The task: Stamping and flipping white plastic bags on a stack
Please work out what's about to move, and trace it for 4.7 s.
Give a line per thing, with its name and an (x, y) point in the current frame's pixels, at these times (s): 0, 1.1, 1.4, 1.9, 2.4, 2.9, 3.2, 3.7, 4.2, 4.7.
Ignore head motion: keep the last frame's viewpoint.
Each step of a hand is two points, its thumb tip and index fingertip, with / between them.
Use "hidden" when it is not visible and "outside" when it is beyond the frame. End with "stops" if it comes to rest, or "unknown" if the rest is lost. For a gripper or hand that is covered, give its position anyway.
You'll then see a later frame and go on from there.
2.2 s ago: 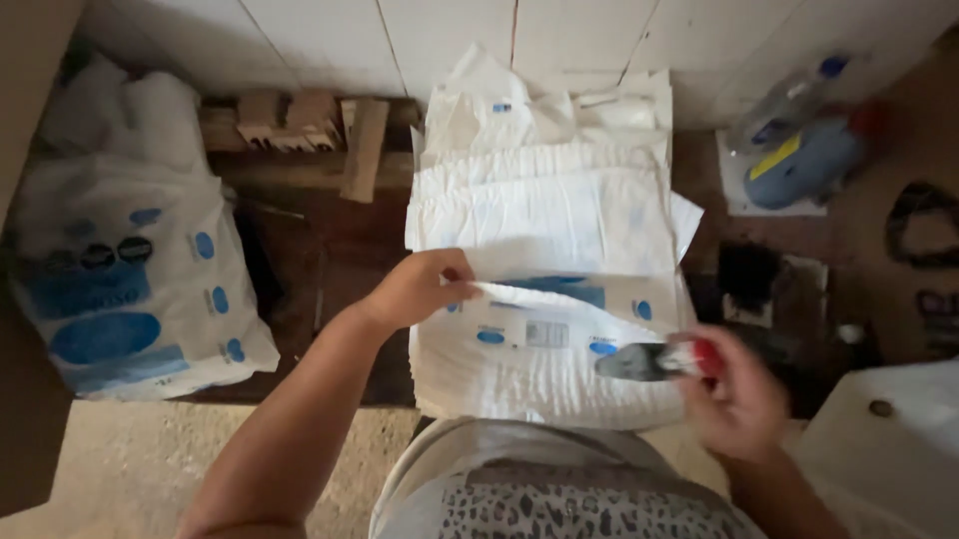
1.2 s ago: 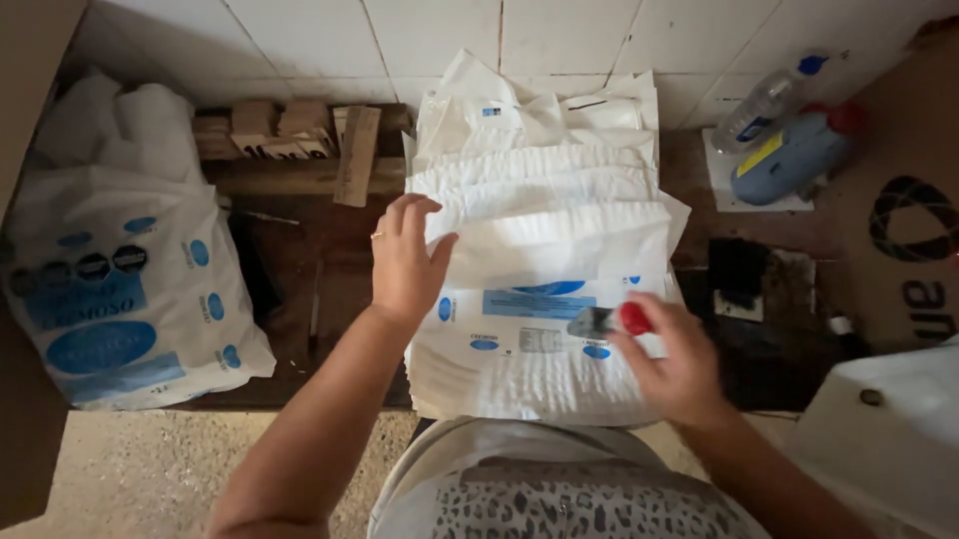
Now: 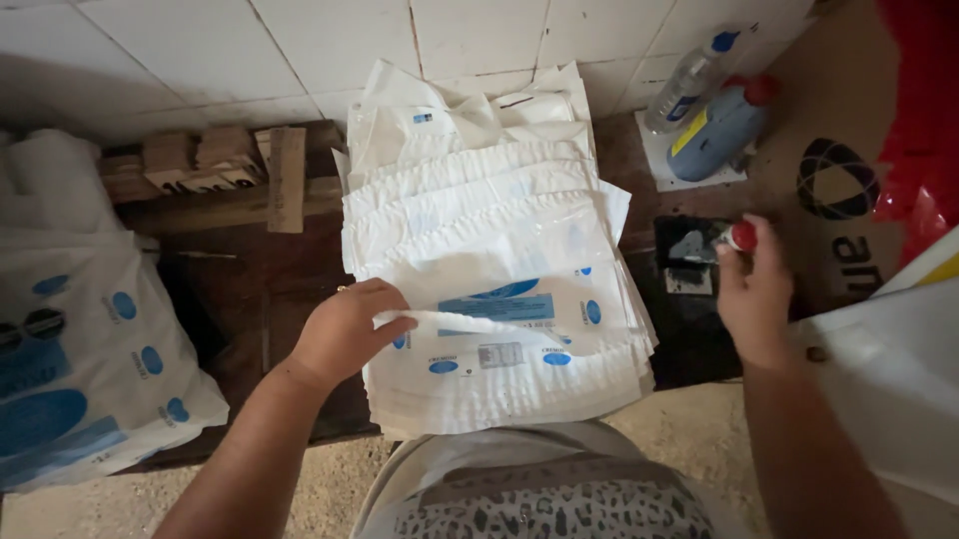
red-topped hand stamp: (716, 244) (609, 290) (617, 336) (557, 319) (617, 351) (564, 328) (702, 263) (711, 249) (708, 234) (586, 274)
white plastic bag with blue print: (502, 311) (482, 251) hidden hidden hidden hidden hidden hidden hidden hidden
white plastic bag with blue print: (506, 374) (498, 333) (484, 295) (477, 249) hidden hidden hidden hidden hidden hidden
white plastic bag with blue print: hidden hidden (477, 351) (477, 351) (485, 272) (482, 244) (482, 244) hidden hidden hidden
white plastic bag with blue print: hidden hidden hidden hidden (491, 345) (491, 345) (497, 342) (479, 236) stops
left hand: (408, 320)/(404, 316) (410, 358)/(412, 357) (399, 296)/(405, 288) (390, 405)/(408, 382) (389, 277)/(390, 288) (410, 411)/(426, 373) (425, 379)/(428, 375) (347, 234)/(341, 231) (499, 386)/(528, 362) (526, 378)/(530, 311)
right hand: (725, 249)/(744, 219) (629, 303)/(647, 261) (628, 353)/(651, 307) (560, 331)/(568, 290) (639, 373)/(651, 324) (569, 339)/(577, 299) (717, 275)/(747, 238) (723, 256)/(736, 224) (718, 236)/(739, 206) (616, 262)/(618, 243)

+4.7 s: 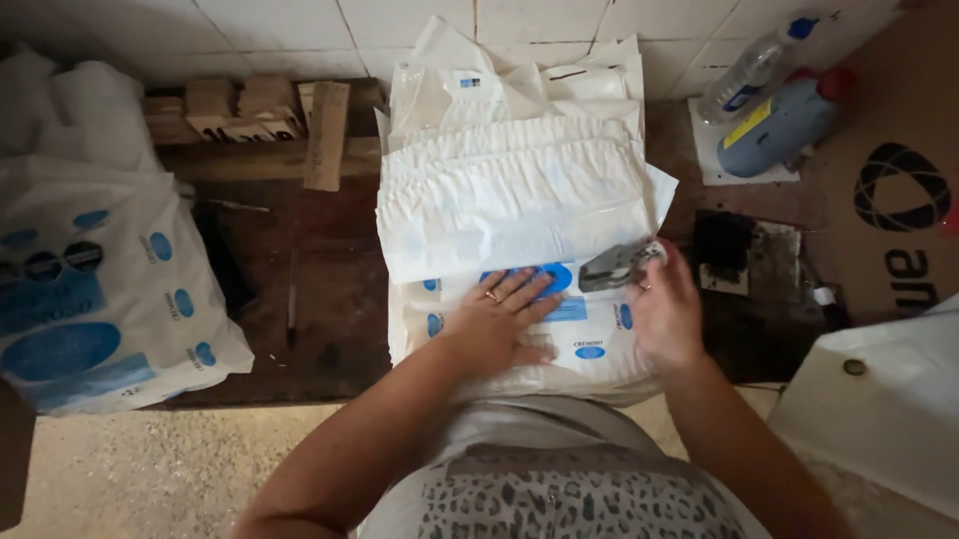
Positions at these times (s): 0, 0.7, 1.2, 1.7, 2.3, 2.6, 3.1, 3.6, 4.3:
red-topped hand stamp: (622, 264) (573, 327) (709, 304) (776, 322) (579, 300) (624, 264) (741, 304) (725, 320) (665, 243)
white plastic bag with blue print: (527, 317) (527, 317) (527, 317) (521, 323) (512, 206) (512, 206) (512, 206) (512, 206) hidden
white plastic bag with blue print: hidden hidden hidden hidden (527, 321) (527, 321) (526, 314) (526, 271) (516, 229)
left hand: (550, 363)/(560, 297) (546, 366)/(555, 292) (476, 413)/(496, 356) (432, 326)/(439, 330) (481, 301)/(490, 270) (452, 353)/(458, 327) (439, 329)/(454, 319) (463, 291)/(424, 300) (471, 330)/(468, 315)
right hand: (655, 254)/(659, 235) (565, 345)/(577, 307) (735, 317)/(762, 278) (814, 335)/(840, 292) (569, 311)/(588, 276) (637, 269)/(659, 231) (769, 320)/(801, 275) (758, 331)/(776, 297) (687, 246)/(709, 211)

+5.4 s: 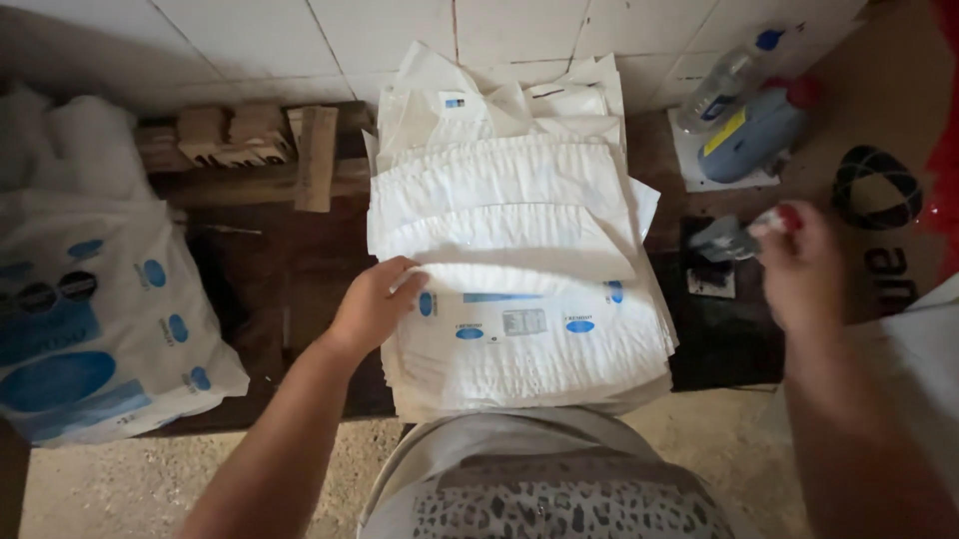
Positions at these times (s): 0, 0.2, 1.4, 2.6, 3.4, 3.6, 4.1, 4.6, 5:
red-topped hand stamp: (743, 232) (693, 250) (668, 291) (597, 313) (754, 245) (738, 252) (744, 234) (576, 329) (665, 297)
white plastic bag with blue print: (517, 281) (515, 239) (515, 254) hidden hidden hidden hidden hidden hidden
white plastic bag with blue print: (524, 332) (524, 332) (522, 305) hidden hidden hidden hidden hidden hidden
white plastic bag with blue print: hidden hidden (524, 353) (525, 248) (515, 243) (515, 243) hidden hidden hidden
white plastic bag with blue print: hidden hidden hidden (518, 332) (526, 326) (526, 321) (513, 247) stops
left hand: (425, 277)/(423, 274) (412, 255)/(416, 263) (444, 302)/(448, 298) (435, 268)/(430, 265) (441, 346)/(441, 346) (439, 322)/(438, 326) (416, 266)/(406, 282) (441, 397)/(451, 360) (441, 357)/(448, 359)
right hand: (764, 228)/(781, 205) (725, 248)/(739, 211) (693, 303)/(716, 259) (598, 328)/(612, 290) (765, 251)/(786, 219) (748, 262)/(766, 229) (756, 237)/(776, 211) (576, 343)/(586, 309) (683, 315)/(707, 273)

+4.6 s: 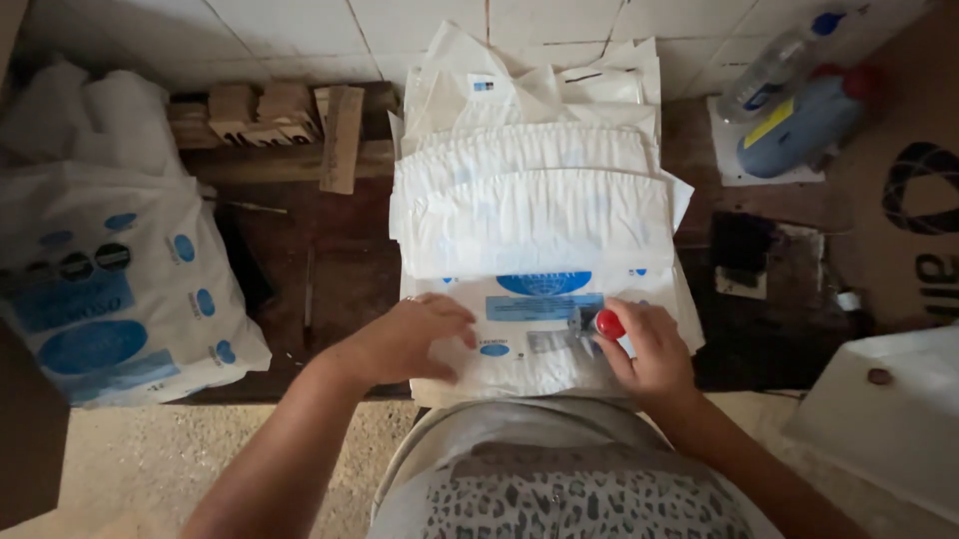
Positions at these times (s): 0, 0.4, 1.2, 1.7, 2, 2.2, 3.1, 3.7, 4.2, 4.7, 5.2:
red-topped hand stamp: (598, 322) (694, 293) (635, 329) (648, 281) (673, 339) (612, 338) (807, 248) (778, 245) (603, 318) (708, 291) (597, 287)
white plastic bag with blue print: (539, 326) (543, 322) (539, 224) (543, 217) (543, 217) hidden hidden hidden hidden hidden hidden
white plastic bag with blue print: hidden hidden (537, 329) (544, 320) (557, 281) (546, 228) (542, 233) hidden hidden hidden hidden
white plastic bag with blue print: hidden hidden hidden hidden (545, 342) (545, 342) (551, 329) (547, 231) (538, 228) (538, 228) hidden
white plastic bag with blue print: hidden hidden hidden hidden hidden hidden hidden (540, 329) (540, 329) (542, 298) (548, 235)
left hand: (457, 382)/(468, 346) (459, 342)/(466, 344) (438, 253)/(399, 211) (484, 346)/(486, 331) (465, 280)/(467, 279) (416, 223)/(403, 212) (459, 358)/(452, 354) (429, 227)/(422, 231) (468, 370)/(467, 348) (449, 319)/(447, 307) (484, 292)/(501, 270)
right hand: (597, 335)/(609, 302) (712, 313)/(741, 271) (644, 348)/(657, 311) (666, 296)/(685, 254) (687, 360)/(709, 312) (616, 365)/(627, 325) (818, 257)/(841, 222) (791, 250)/(811, 218) (602, 334)/(612, 295) (743, 303)/(768, 260) (591, 299)/(603, 265)

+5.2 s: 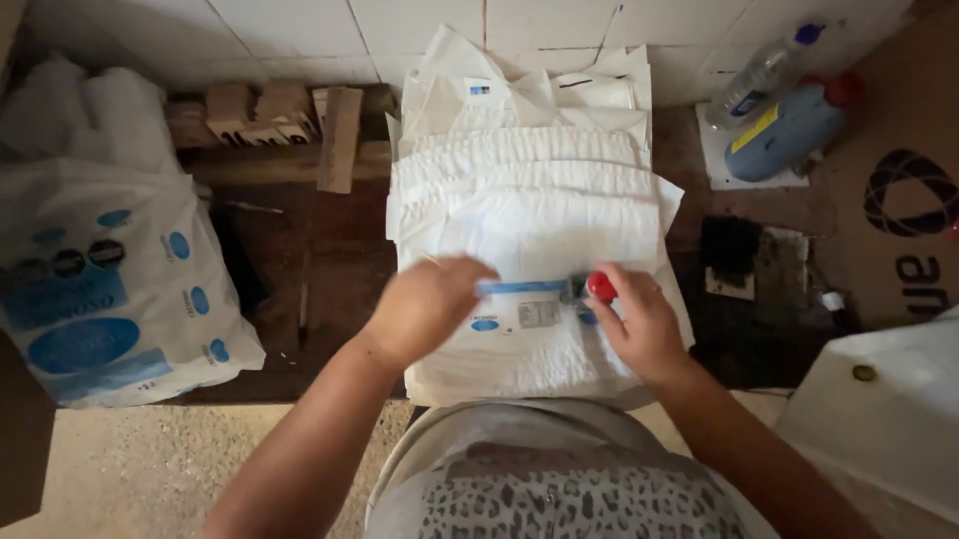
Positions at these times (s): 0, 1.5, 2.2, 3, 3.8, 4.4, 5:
red-topped hand stamp: (590, 287) (774, 231) (764, 240) (635, 265) (635, 275) (756, 249) (768, 246)
white plastic bag with blue print: hidden (540, 316) (545, 239) (535, 239) hidden hidden hidden
white plastic bag with blue print: hidden hidden (545, 319) (540, 315) (534, 244) stops
left hand: (480, 292)/(496, 270) (465, 344)/(472, 333) (466, 248)/(459, 229) (473, 335)/(469, 319) (467, 369)/(486, 335) (434, 373)/(455, 344) (450, 334)/(443, 338)
right hand: (584, 299)/(596, 265) (788, 242)/(814, 204) (776, 244)/(790, 213) (652, 273)/(672, 233) (661, 274)/(670, 243) (768, 258)/(787, 226) (782, 253)/(805, 222)

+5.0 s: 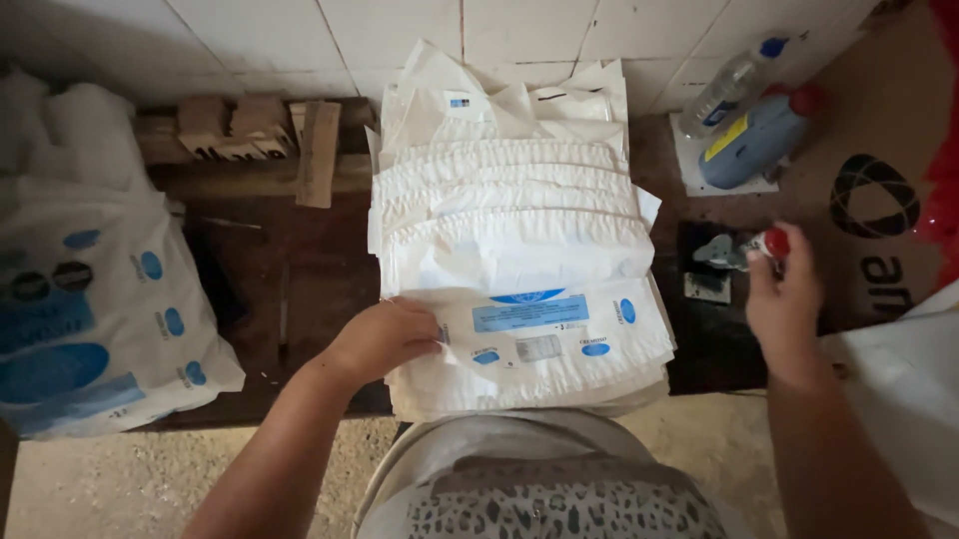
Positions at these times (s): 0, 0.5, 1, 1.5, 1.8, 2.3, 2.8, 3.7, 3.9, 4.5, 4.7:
red-topped hand stamp: (743, 249) (671, 294) (626, 295) (665, 338) (586, 301) (696, 228) (731, 254) (582, 306) (565, 312) (660, 310) (578, 327)
white plastic bag with blue print: (529, 332) (527, 243) (521, 244) hidden hidden hidden hidden hidden hidden hidden hidden
white plastic bag with blue print: hidden (530, 339) (530, 335) (537, 277) (520, 235) (520, 235) (520, 235) hidden hidden hidden hidden
white plastic bag with blue print: hidden hidden hidden (525, 331) (525, 331) (527, 316) (525, 311) (520, 243) (516, 245) hidden hidden
white plastic bag with blue print: hidden hidden hidden hidden hidden hidden hidden (520, 331) (520, 331) (521, 285) (518, 248)
left hand: (436, 346)/(429, 350) (409, 259)/(417, 265) (447, 373)/(453, 356) (441, 281)/(444, 270) (452, 261)/(408, 211) (454, 337)/(457, 330) (443, 320)/(442, 329) (414, 240)/(411, 225) (451, 297)/(450, 255) (434, 297)/(440, 288) (420, 252)/(402, 230)
right hand: (757, 255)/(777, 225) (707, 297)/(716, 259) (650, 300)/(661, 264) (679, 364)/(704, 312) (585, 315)/(598, 280) (723, 235)/(741, 199) (742, 262)/(759, 232) (587, 318)/(592, 280) (564, 327)/(574, 288) (678, 322)/(702, 274) (574, 340)/(585, 304)

